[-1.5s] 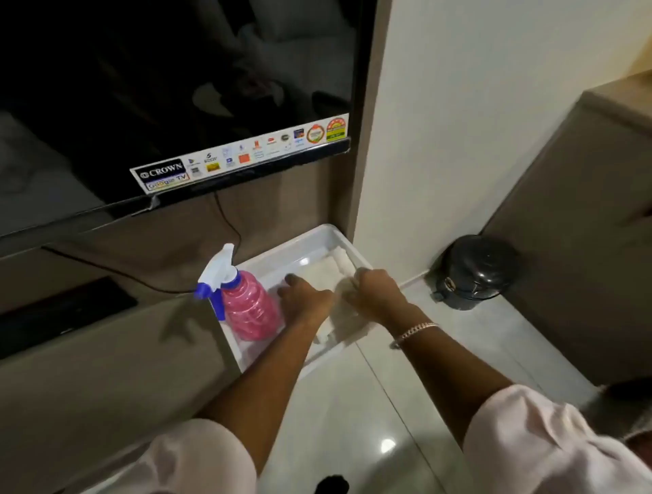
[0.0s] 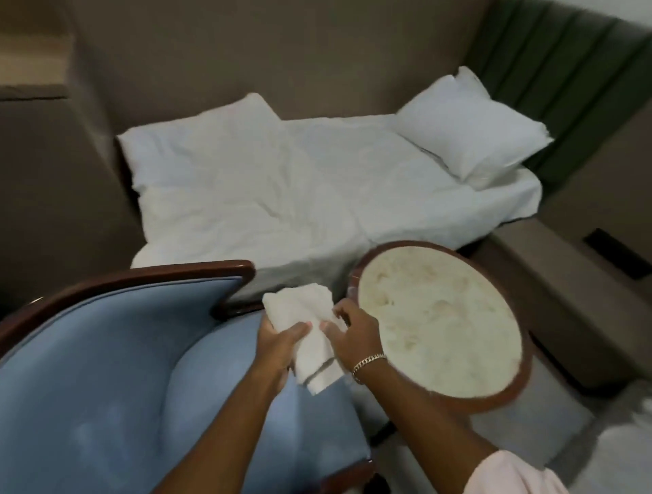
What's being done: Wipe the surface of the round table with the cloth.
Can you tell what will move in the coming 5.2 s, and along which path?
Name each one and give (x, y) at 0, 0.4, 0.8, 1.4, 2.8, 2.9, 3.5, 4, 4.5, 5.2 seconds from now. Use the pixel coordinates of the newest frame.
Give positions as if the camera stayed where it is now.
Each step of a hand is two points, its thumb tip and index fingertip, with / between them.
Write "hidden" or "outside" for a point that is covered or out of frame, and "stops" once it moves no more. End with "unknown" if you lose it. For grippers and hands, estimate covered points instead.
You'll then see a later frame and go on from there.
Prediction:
white folded cloth: (308, 333) (424, 310) (432, 298) (451, 276) (423, 358) (417, 354) (369, 312) (365, 283) (374, 292) (394, 330)
left hand: (307, 330)/(291, 306) (421, 314)/(403, 302) (416, 342)/(392, 293) (413, 341)/(388, 292) (400, 317)/(385, 296) (398, 327)/(387, 311) (390, 315)/(366, 301) (382, 288)/(363, 271) (392, 299)/(374, 280) (389, 330)/(364, 320)
right hand: (323, 327)/(332, 323) (434, 312)/(437, 307) (419, 301)/(427, 286) (440, 283)/(440, 268) (403, 357)/(415, 344) (424, 348)/(422, 337) (431, 342)/(411, 311) (429, 344)/(413, 307) (430, 340)/(413, 310) (395, 335)/(397, 314)

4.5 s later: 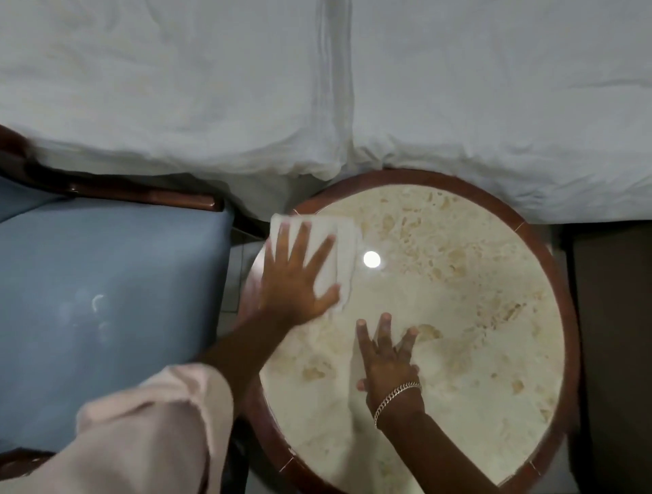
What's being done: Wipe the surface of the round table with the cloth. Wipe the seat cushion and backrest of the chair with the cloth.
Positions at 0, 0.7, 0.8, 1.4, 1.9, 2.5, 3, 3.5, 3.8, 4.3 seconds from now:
white folded cloth: (314, 261) (289, 352) (258, 368) (83, 316) (110, 337) (44, 302) outside outside outside hidden
left hand: (338, 287)/(329, 238) (271, 354)/(246, 310) (239, 355)/(217, 319) outside outside outside outside outside outside unknown
right hand: (359, 381)/(364, 321) (282, 363)/(321, 321) (255, 380)/(293, 329) (57, 361)/(70, 304) (116, 378)/(108, 337) (36, 336)/(52, 295) outside outside outside unknown

